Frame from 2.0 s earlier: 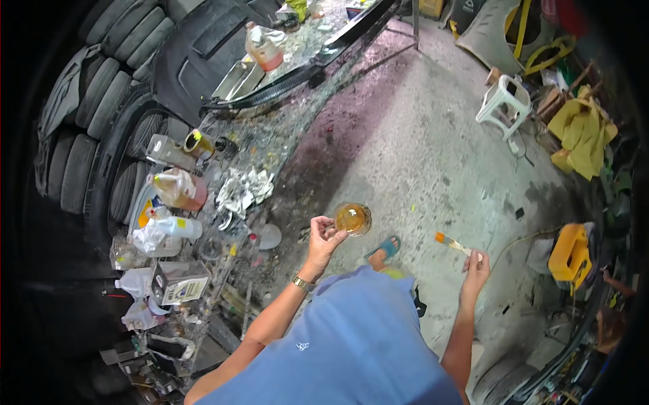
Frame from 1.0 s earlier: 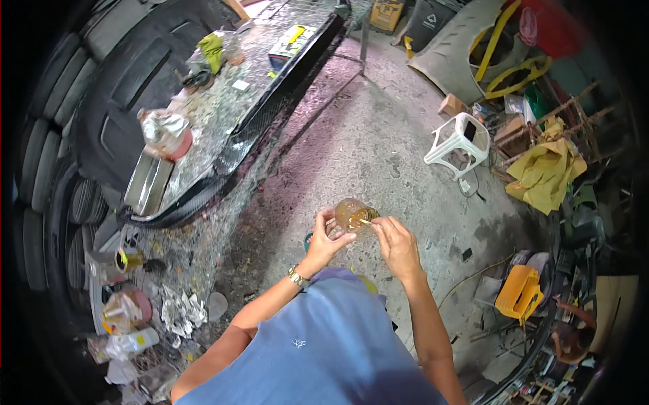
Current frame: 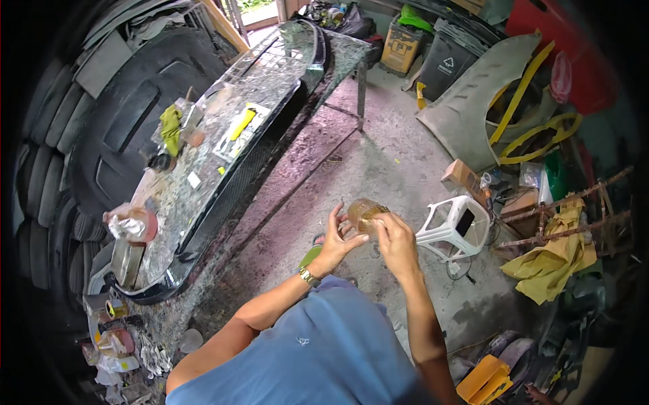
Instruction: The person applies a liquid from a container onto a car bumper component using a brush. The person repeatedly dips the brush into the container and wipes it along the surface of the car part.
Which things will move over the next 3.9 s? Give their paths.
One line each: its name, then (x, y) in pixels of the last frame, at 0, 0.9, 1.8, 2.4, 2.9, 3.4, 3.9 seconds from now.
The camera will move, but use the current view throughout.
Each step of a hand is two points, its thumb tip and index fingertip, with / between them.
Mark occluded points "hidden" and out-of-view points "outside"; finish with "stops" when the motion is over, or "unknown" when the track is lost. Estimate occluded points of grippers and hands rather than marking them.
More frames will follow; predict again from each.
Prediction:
clear plastic cup of amber resin: (365, 216) (396, 79) (402, 34) (374, 14) (353, 4) (324, 8) (305, 16)
wooden brush with orange bristles: (372, 223) (406, 64) (410, 24) (379, 4) outside outside (302, 3)
left hand: (366, 237)/(341, 201) (401, 86)/(380, 78) (407, 35)/(387, 36) (380, 14)/(362, 17) (361, 2)/(344, 9) (332, 5)/(317, 16) (311, 13)/(301, 25)
right hand: (380, 220)/(378, 216) (414, 64)/(412, 63) (413, 23)/(411, 22) (379, 2)/(379, 3) outside outside outside

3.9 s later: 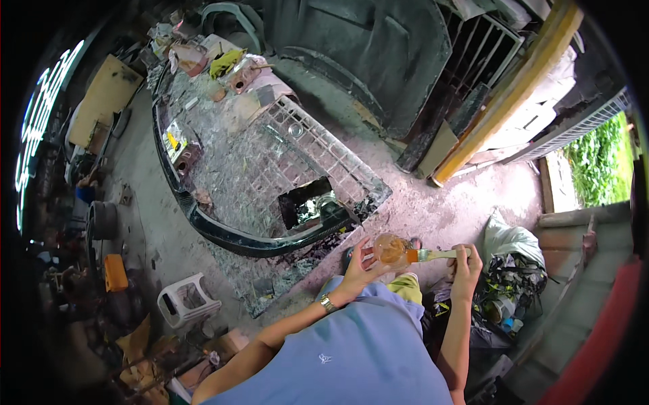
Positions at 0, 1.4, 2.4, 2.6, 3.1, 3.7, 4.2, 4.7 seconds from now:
clear plastic cup of amber resin: (390, 250) (371, 256) hidden hidden (365, 262) hidden hidden (370, 251)
wooden brush with orange bristles: (436, 254) (366, 232) (358, 218) (359, 217) (365, 222) (364, 216) (361, 220) (362, 231)
left hand: (387, 266)/(368, 236) (368, 259)/(350, 252) (369, 269)/(351, 254) (367, 270)/(349, 255) (369, 271)/(352, 257) (369, 271)/(352, 255) (368, 272)/(352, 256) (372, 263)/(362, 250)
right hand: (458, 243)/(452, 250) (374, 250)/(371, 230) (368, 235)/(363, 218) (369, 234)/(365, 217) (376, 235)/(371, 220) (374, 229)/(368, 215) (370, 235)/(366, 219) (369, 252)/(366, 232)

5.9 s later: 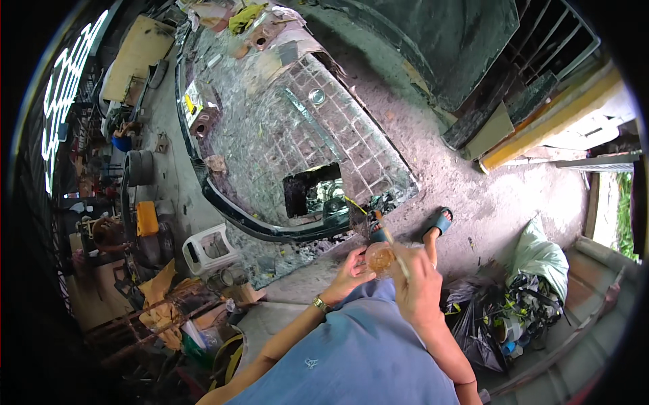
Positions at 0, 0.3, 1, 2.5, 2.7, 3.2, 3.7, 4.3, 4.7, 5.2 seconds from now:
clear plastic cup of amber resin: (380, 258) hidden hidden (399, 260) (397, 261) (392, 263) (394, 266) (392, 264) (398, 259) (397, 258)
wooden brush with orange bristles: (390, 242) (368, 247) (367, 244) (386, 234) (386, 236) (368, 246) (397, 259) (374, 251) (402, 247) (381, 236)
left hand: (373, 272)/(367, 247) (373, 273)/(367, 245) (380, 276)/(374, 245) (392, 275)/(389, 240) (390, 276)/(387, 242) (386, 278)/(386, 245) (386, 280)/(388, 246) (387, 277)/(388, 241) (393, 273)/(390, 236) (392, 273)/(389, 235)
right hand: (393, 263)/(395, 246) (371, 268)/(371, 255) (363, 264)/(368, 250) (389, 243)/(392, 229) (391, 246)/(393, 231) (373, 266)/(373, 248) (399, 273)/(398, 254) (373, 258)/(374, 242) (408, 258)/(408, 241) (382, 240)/(381, 225)

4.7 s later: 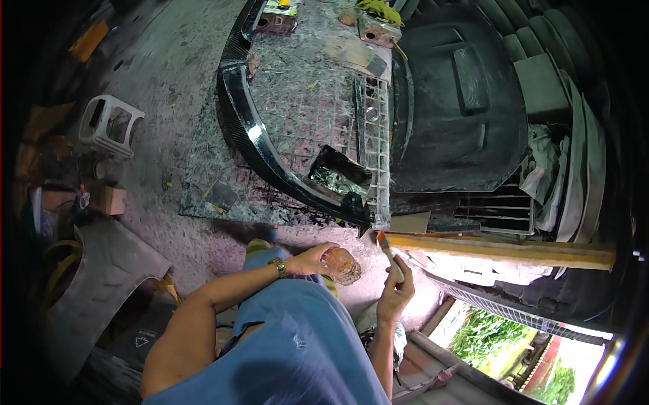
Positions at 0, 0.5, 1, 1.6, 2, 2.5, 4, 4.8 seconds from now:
clear plastic cup of amber resin: (342, 265) (343, 264) (340, 263) (324, 259) (326, 259) (327, 259) hidden hidden
wooden brush with orange bristles: (390, 257) (380, 243) (397, 248) (374, 242) (368, 238) (375, 249) (374, 230) (375, 230)
left hand: (336, 274)/(340, 244) (337, 273)/(341, 243) (335, 270)/(336, 244) (318, 267)/(318, 243) stops
right hand: (393, 267)/(396, 256) (381, 246)/(382, 235) (404, 258)/(407, 247) (372, 253)/(379, 242) (361, 252)/(372, 239) (368, 265)/(380, 250) (370, 243)/(378, 230) (369, 246)/(379, 231)

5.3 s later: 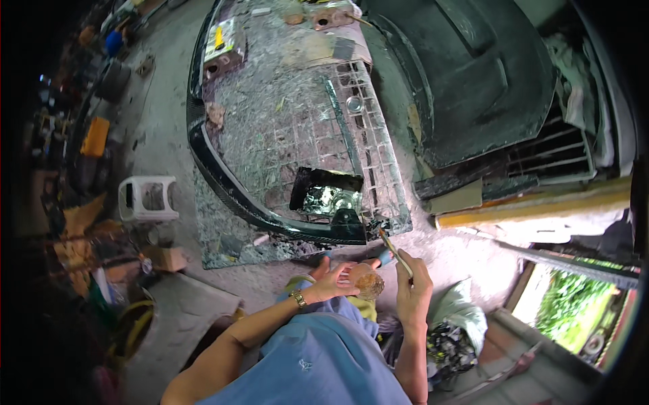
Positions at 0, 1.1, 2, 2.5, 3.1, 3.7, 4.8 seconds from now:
clear plastic cup of amber resin: (365, 280) (365, 282) (380, 285) (426, 284) (494, 258) (483, 128) outside
wooden brush with orange bristles: (394, 252) (395, 247) (409, 283) (512, 287) (546, 276) (541, 135) outside
left hand: (358, 290)/(357, 263) (358, 289)/(360, 263) (372, 294)/(375, 264) (418, 290)/(419, 265) (491, 266)/(482, 246) (485, 139)/(459, 117) outside
right hand: (401, 262)/(402, 250) (407, 257)/(408, 244) (416, 296)/(421, 280) (520, 308)/(520, 294) (556, 288)/(553, 280) (561, 143)/(552, 137) outside

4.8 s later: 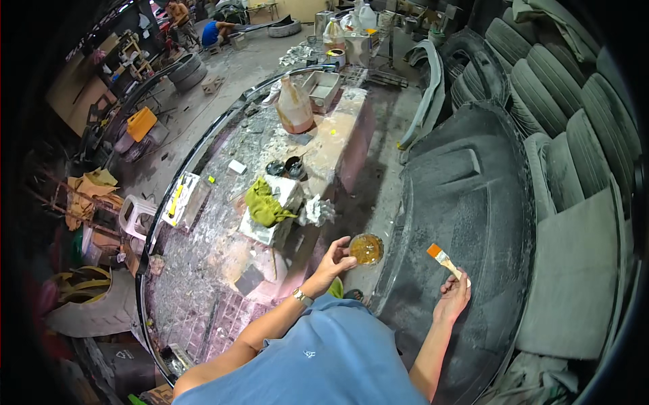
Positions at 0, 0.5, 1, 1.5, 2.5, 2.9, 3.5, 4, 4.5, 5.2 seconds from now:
clear plastic cup of amber resin: (366, 249) (374, 150) (358, 107) (354, 89) (353, 93) (355, 88) (351, 90) stops
wooden brush with orange bristles: (447, 263) (413, 139) (366, 94) (367, 73) (349, 72) (341, 65) (344, 73) (342, 64) (341, 66) (353, 63)
left hand: (355, 257)/(350, 237) (371, 156)/(357, 144) (362, 112)/(340, 109) (358, 89)/(340, 94) (355, 89)/(343, 98) (357, 84)/(346, 94) (353, 87)/(342, 96) stops
right hand: (466, 272)/(460, 266) (428, 136)/(423, 135) (369, 95)/(366, 91) (370, 67)/(369, 71) (348, 70)/(348, 72) (339, 63)/(340, 66) (343, 71)/(344, 73) (341, 62)/(341, 65) (339, 65)/(340, 66) (354, 59)/(353, 63)

